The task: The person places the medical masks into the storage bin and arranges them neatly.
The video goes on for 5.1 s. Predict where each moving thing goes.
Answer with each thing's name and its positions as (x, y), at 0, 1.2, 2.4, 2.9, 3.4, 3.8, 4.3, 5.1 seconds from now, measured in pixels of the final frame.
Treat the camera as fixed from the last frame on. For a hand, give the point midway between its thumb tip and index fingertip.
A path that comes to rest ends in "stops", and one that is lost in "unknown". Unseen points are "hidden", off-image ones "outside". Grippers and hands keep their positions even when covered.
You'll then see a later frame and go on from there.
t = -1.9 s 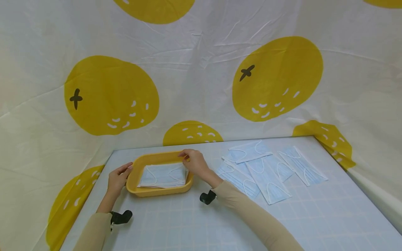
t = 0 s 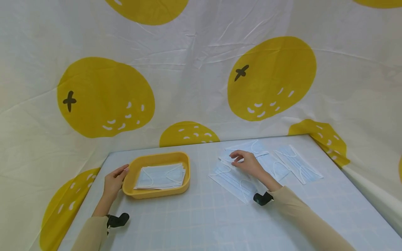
right hand: (231, 161) (265, 164) (278, 182) (278, 187) (279, 192) (280, 193) (282, 181) (284, 179)

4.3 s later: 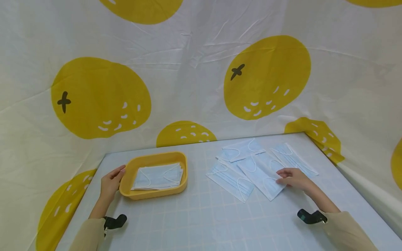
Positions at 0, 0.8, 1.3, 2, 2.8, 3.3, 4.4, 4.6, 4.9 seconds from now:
light blue medical mask: (262, 176) (261, 174) (262, 171) (268, 166) (254, 168) (241, 169) (212, 169) (206, 169) (197, 168)
right hand: (279, 179) (281, 177) (280, 169) (286, 160) (272, 161) (258, 161) (228, 160) (222, 161) (213, 159)

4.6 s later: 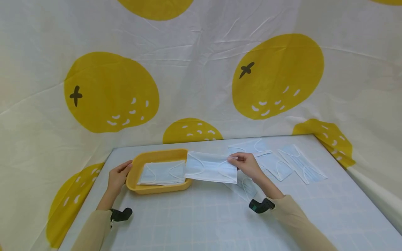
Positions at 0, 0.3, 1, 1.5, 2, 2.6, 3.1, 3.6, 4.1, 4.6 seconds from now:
light blue medical mask: (212, 167) (203, 166) (185, 164) (177, 165) (167, 166) (163, 169) (164, 171) stops
right hand: (228, 160) (219, 158) (199, 156) (191, 156) (182, 156) (176, 158) stops

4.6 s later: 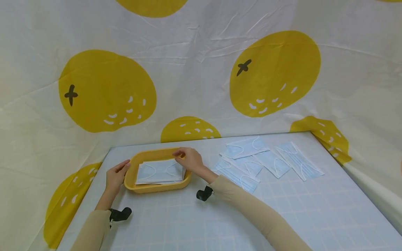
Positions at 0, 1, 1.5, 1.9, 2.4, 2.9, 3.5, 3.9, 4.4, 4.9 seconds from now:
right hand: (172, 157) (194, 154) (211, 156) (223, 157) (238, 161) (245, 171) (251, 180) (253, 183) (253, 182) (255, 174)

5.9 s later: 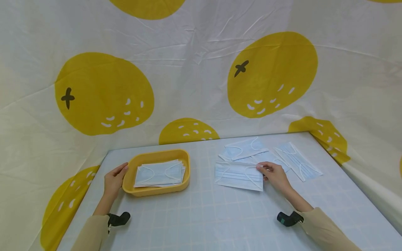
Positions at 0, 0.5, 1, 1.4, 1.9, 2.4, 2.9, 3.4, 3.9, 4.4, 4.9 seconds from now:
light blue medical mask: (239, 176) (237, 173) (234, 170) (231, 168) (226, 164) (216, 161) (205, 160) (194, 160) (181, 164) (167, 166) (159, 168)
right hand: (258, 167) (257, 164) (253, 161) (251, 158) (245, 153) (235, 151) (224, 149) (212, 148) (198, 152) (184, 153) (175, 154)

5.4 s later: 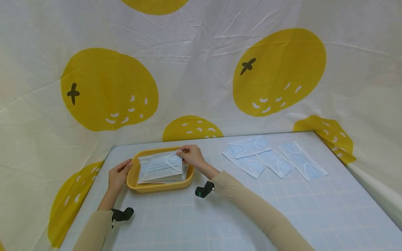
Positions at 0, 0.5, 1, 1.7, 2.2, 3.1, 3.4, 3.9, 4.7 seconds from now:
right hand: (175, 153) (174, 154) (173, 156) (174, 157) (173, 157) (176, 159) (178, 160) (189, 158) (222, 157)

